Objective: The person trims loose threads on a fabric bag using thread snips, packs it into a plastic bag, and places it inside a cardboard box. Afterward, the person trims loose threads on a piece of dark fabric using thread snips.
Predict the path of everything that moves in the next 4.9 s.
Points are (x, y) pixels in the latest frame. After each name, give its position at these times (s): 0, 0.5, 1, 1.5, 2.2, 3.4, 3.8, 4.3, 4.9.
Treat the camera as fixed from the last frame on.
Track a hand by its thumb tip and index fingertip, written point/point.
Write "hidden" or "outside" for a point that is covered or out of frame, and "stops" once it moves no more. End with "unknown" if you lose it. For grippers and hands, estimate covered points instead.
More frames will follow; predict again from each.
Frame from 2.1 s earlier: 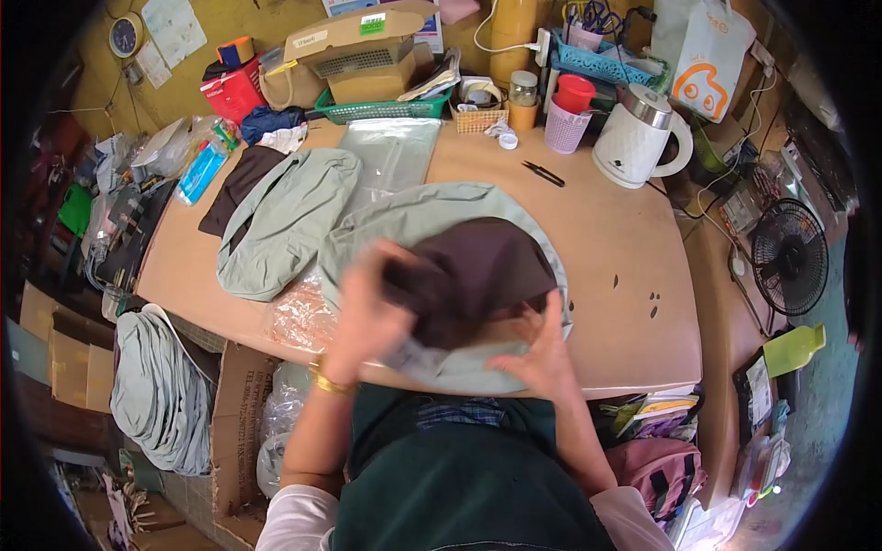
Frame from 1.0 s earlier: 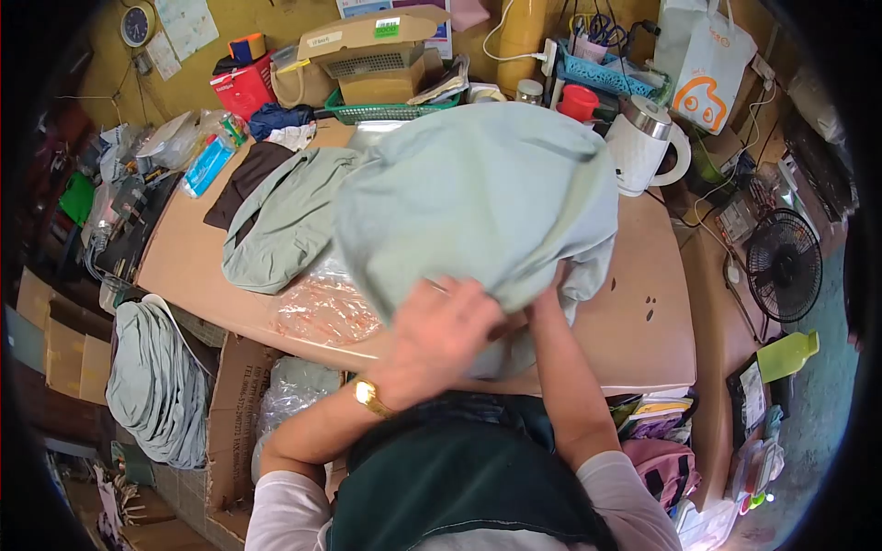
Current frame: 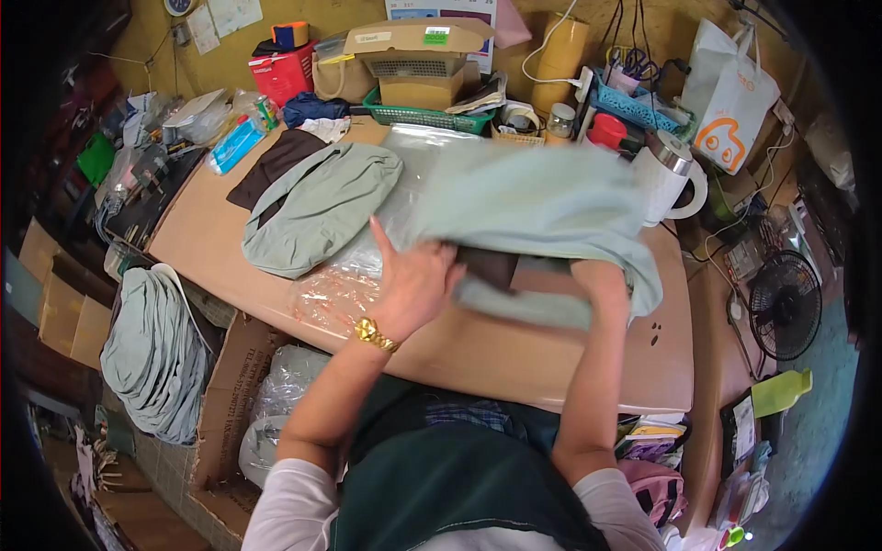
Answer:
pale green fabric shoulder bag: (531, 214) (527, 186) (495, 262) (489, 282) (491, 284) (509, 267) (519, 268) (516, 283) (529, 323)
left hand: (462, 273)/(448, 249) (446, 295)/(438, 249) (447, 340)/(441, 304) (489, 341)/(491, 326) (503, 342)/(495, 328) (460, 348)/(454, 346) (471, 353)/(464, 353) (449, 363)/(439, 364) (394, 331)/(387, 310)
right hand: (567, 248)/(569, 230) (575, 272)/(569, 248) (520, 304)/(530, 301) (489, 371)/(499, 345) (494, 373)/(510, 340) (495, 350)/(499, 343) (487, 362)/(483, 352) (586, 316)/(584, 313) (640, 360)/(649, 365)

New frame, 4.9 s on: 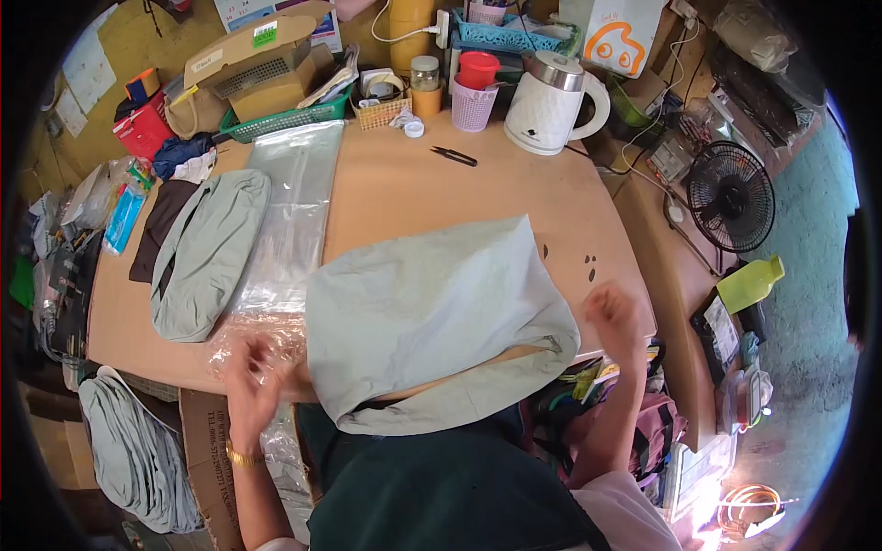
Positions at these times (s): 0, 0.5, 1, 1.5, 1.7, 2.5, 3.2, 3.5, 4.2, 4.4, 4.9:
pale green fabric shoulder bag: (434, 310) (420, 293) (406, 280) (409, 278) (412, 268) (385, 257) (379, 264) (390, 257) (393, 267) (381, 266) (371, 273)
left hand: (296, 370)/(282, 350) (281, 257)/(281, 271) (378, 358)/(341, 293) (313, 284)/(275, 246) (319, 245)/(307, 228) (332, 381)/(331, 382) (410, 368)/(399, 362) (421, 335)/(407, 342) (437, 342)/(417, 328) (452, 320)/(434, 321) (420, 337)/(399, 329)
right hand: (579, 308)/(592, 309) (532, 188)/(525, 193) (443, 287)/(441, 240) (456, 347)/(453, 321) (475, 360)/(472, 344) (489, 353)/(490, 358) (471, 335)/(467, 336) (454, 378)/(450, 384) (457, 337)/(451, 330) (454, 341)/(446, 327) (465, 308)/(445, 328)

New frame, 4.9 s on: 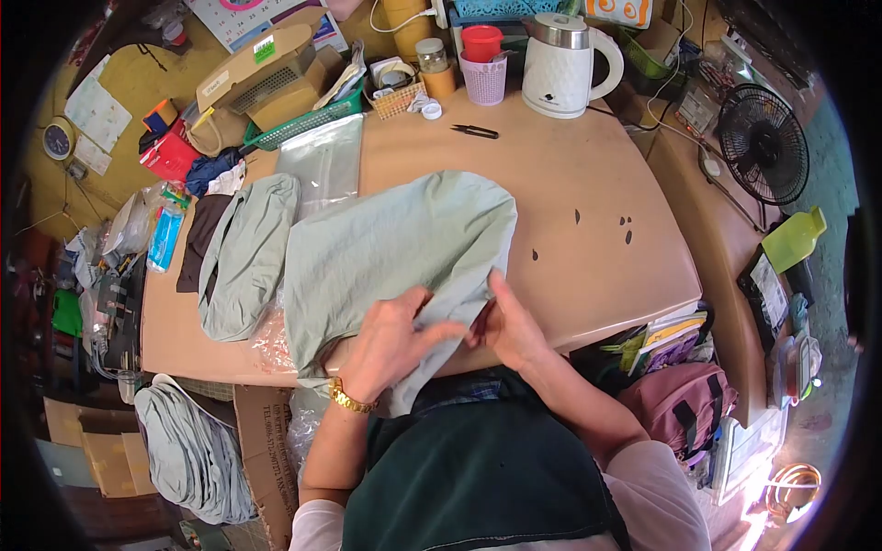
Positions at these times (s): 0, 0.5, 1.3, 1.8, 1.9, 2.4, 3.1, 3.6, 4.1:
pale green fabric shoulder bag: (395, 255) (400, 243) (399, 242) (398, 243) (398, 243) (405, 238) (407, 233) (403, 232) (382, 219)
left hand: (444, 312)/(425, 307) (444, 341)/(412, 329) (483, 274)/(468, 289) (473, 266)/(446, 292) (477, 262)/(451, 292) (426, 355)/(408, 357) (434, 314)/(422, 318) (435, 319)/(425, 315) (354, 324)/(375, 298)
right hand: (492, 280)/(473, 302) (498, 227)/(487, 242) (507, 259)/(501, 265) (502, 261)/(505, 270) (507, 263)/(504, 272) (495, 225)/(473, 227) (454, 315)/(449, 303) (440, 370)/(440, 340) (458, 264)/(463, 262)

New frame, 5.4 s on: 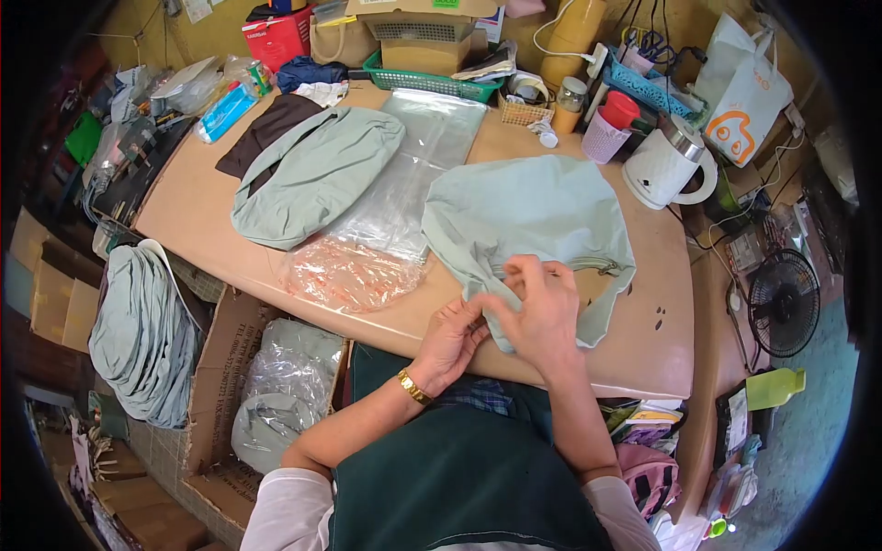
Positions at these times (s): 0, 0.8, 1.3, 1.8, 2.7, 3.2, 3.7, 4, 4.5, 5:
pale green fabric shoulder bag: (531, 223) (509, 291) (515, 318) (618, 120) (510, 255) (520, 270) (521, 275) (519, 270) (517, 283) (514, 284)
left hand: (477, 299)/(491, 293) (342, 281)/(343, 273) (463, 224)/(452, 238) (378, 42)/(393, 55) (412, 261)/(406, 250) (410, 250)/(403, 256) (424, 250)/(402, 229) (409, 316)/(401, 315) (434, 320)/(438, 328) (428, 291)/(417, 282)
right hand: (499, 273)/(506, 282) (623, 339)/(620, 326) (626, 295)/(624, 301) (784, 211)/(765, 200) (610, 294)/(625, 284) (617, 284)/(613, 289) (616, 292)/(623, 282) (592, 277)/(605, 266) (438, 269)/(450, 265) (457, 257)/(477, 278)

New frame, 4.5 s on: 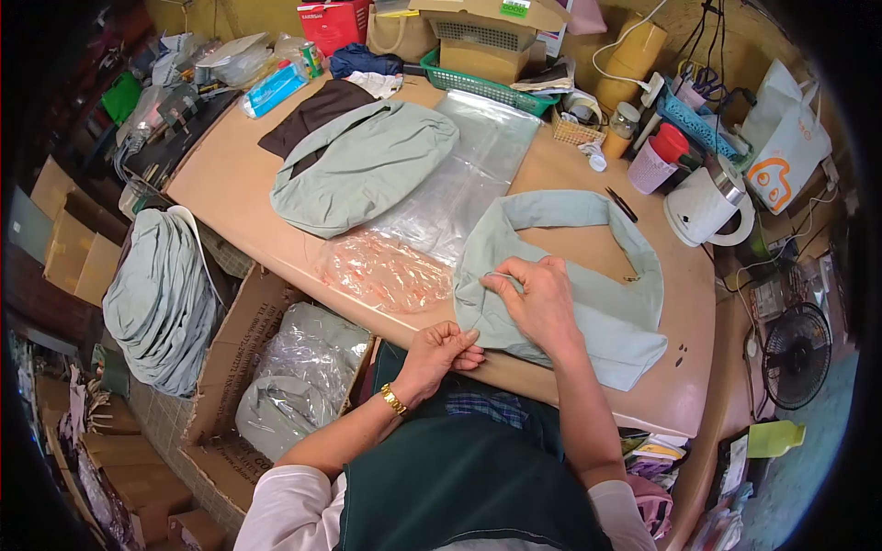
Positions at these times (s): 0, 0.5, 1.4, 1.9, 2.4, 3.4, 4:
left hand: (471, 331)/(473, 339) (474, 304)/(464, 293) (483, 338)/(478, 352) (471, 277)/(467, 283) (432, 262)/(425, 275) (438, 309)/(412, 281) (474, 302)/(501, 258)
right hand: (487, 283)/(498, 280) (507, 274)/(523, 297) (528, 267)/(552, 285) (660, 333)/(664, 331) (649, 320)/(633, 335) (616, 366)/(640, 358) (627, 365)/(632, 340)

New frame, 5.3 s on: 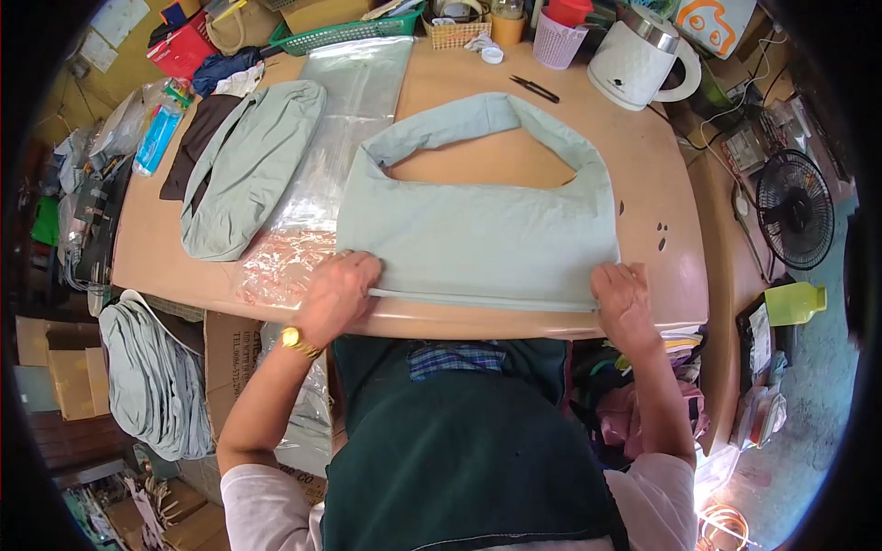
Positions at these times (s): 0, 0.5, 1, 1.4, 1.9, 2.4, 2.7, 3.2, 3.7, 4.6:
pale green fabric shoulder bag: (478, 231) (480, 221) (473, 217) (476, 242) (468, 240) (467, 241) (466, 242) (468, 244) stops
left hand: (363, 294)/(366, 280) (445, 253)/(419, 196) (439, 241)/(403, 190) (438, 273)/(404, 217) (504, 281)/(499, 223) unknown
right hand: (605, 299)/(603, 289) (534, 247)/(556, 197) (529, 242)/(557, 198) (529, 273)/(554, 222) (520, 205)/(523, 181) (495, 162)/(499, 165) (482, 140)/(493, 150) (507, 172)/(508, 169) (498, 195)/(500, 191) (505, 184)/(509, 186)

